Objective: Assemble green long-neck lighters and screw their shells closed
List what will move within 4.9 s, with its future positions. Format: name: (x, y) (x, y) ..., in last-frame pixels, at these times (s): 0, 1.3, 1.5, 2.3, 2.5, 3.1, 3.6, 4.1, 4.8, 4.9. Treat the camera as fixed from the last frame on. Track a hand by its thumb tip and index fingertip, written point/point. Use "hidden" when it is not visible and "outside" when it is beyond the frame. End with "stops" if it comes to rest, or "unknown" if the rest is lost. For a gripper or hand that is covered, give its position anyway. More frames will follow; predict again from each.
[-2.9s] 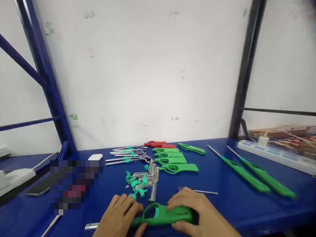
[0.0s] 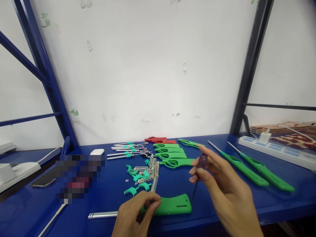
screwdriver with purple and red handle: (199, 171) (183, 187) (184, 186) (187, 188) (187, 188) (187, 188) (187, 188) (188, 190) (214, 183) (211, 180)
left hand: (156, 198)/(160, 202) (158, 209)/(166, 204) (159, 209)/(166, 204) (158, 211)/(168, 205) (159, 210)/(168, 204) (159, 210)/(168, 204) (159, 210)/(167, 204) (157, 208)/(165, 201) (183, 197)/(192, 184) (183, 197)/(191, 186)
right hand: (198, 168)/(198, 148) (189, 184)/(192, 174) (187, 187)/(188, 176) (193, 188)/(193, 176) (192, 187)/(193, 175) (194, 187)/(193, 176) (194, 189)/(194, 178) (193, 189)/(191, 182) (208, 181)/(203, 168) (201, 179)/(195, 169)

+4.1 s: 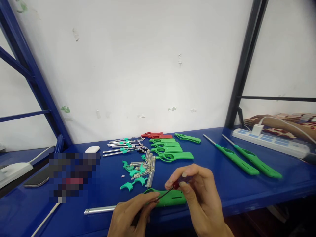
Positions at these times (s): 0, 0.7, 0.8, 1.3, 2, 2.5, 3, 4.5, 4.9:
green long-neck lighter: (152, 198) (144, 203) (144, 203) (144, 202) (142, 209) (134, 210) stops
screwdriver with purple and red handle: (176, 185) (195, 177) (190, 175) (188, 173) (177, 172) (168, 173) stops
left hand: (152, 202)/(160, 194) (178, 190)/(186, 177) (177, 189)/(185, 178) (179, 185)/(187, 183) (161, 204)/(168, 192) (152, 206)/(163, 194) (154, 206)/(163, 193) stops
right hand: (186, 182)/(183, 176) (201, 173)/(196, 161) (194, 172)/(188, 162) (188, 170)/(182, 159) (172, 171)/(165, 156) (160, 162)/(159, 165) (164, 155)/(165, 172) (163, 165)/(173, 163) (168, 153)/(165, 168)

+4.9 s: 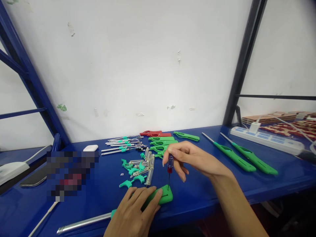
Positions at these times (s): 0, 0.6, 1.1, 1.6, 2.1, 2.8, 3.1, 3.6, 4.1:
right hand: (167, 150)/(164, 166) (169, 149)/(162, 164) (169, 159)/(164, 167) (167, 167)/(166, 164) (165, 165)/(172, 162) (165, 166)/(168, 160) (168, 157)/(166, 166) (170, 157)/(164, 171) (168, 156)/(162, 164)

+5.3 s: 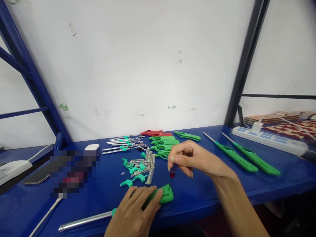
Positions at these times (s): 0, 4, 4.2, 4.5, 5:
green long-neck lighter: (134, 205) hidden hidden (195, 166) (195, 170)
screwdriver with purple and red handle: (172, 174) (167, 182) stops
left hand: (155, 203)/(163, 191) (131, 187)/(141, 179) (132, 188)/(142, 182) stops

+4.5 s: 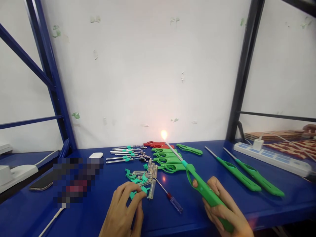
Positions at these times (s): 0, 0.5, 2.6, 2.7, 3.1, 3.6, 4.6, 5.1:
green long-neck lighter: (197, 180) (199, 183) (201, 176) (201, 176) (200, 177) (222, 172) (223, 181) (223, 181)
green shell cover half: (190, 149) (190, 149) (190, 149) (190, 149) (190, 149) (190, 149) (185, 147) (184, 142)
green shell base half: (190, 151) (190, 151) (190, 151) (190, 151) (190, 151) (190, 151) (185, 149) (185, 144)
right hand: (207, 204)/(209, 194) (205, 205)/(208, 198) (202, 188)/(196, 172) (202, 188)/(196, 173) (202, 187)/(195, 171) (230, 186)/(218, 175) (188, 153)/(187, 147) (186, 150)/(185, 144)

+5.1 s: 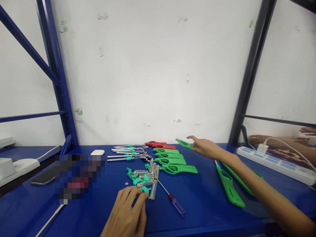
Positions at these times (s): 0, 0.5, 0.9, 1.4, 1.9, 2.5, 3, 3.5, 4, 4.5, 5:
green shell cover half: (188, 144) (166, 215) (156, 215) (203, 163) (210, 173) stops
green shell base half: (188, 145) (165, 221) (154, 219) (157, 217) (157, 217) (157, 217) (160, 218) (163, 220) (163, 217) stops
metal lighter neck with teal collar: (128, 159) (128, 159) (128, 159) (128, 159) (129, 157) (128, 156) (112, 163) (133, 218) (130, 218) (131, 215) (127, 212)
left hand: (140, 202)/(151, 193) (134, 197)/(136, 177) (133, 197)/(137, 179) (129, 188)/(137, 184) (131, 163)/(133, 155) (132, 162)/(135, 155) (116, 161)/(125, 162) (126, 221)/(148, 213) (124, 220)/(142, 213) (124, 216)/(140, 211) (112, 220)/(137, 211)
right hand: (189, 152)/(187, 146) (174, 218)/(157, 205) (158, 221)/(149, 209) (204, 167)/(198, 158) (183, 199)/(177, 191) (180, 206)/(177, 200) (178, 227)/(171, 210) (182, 227)/(175, 209) (181, 226)/(177, 211) (182, 226)/(177, 211) (181, 224)/(177, 216)

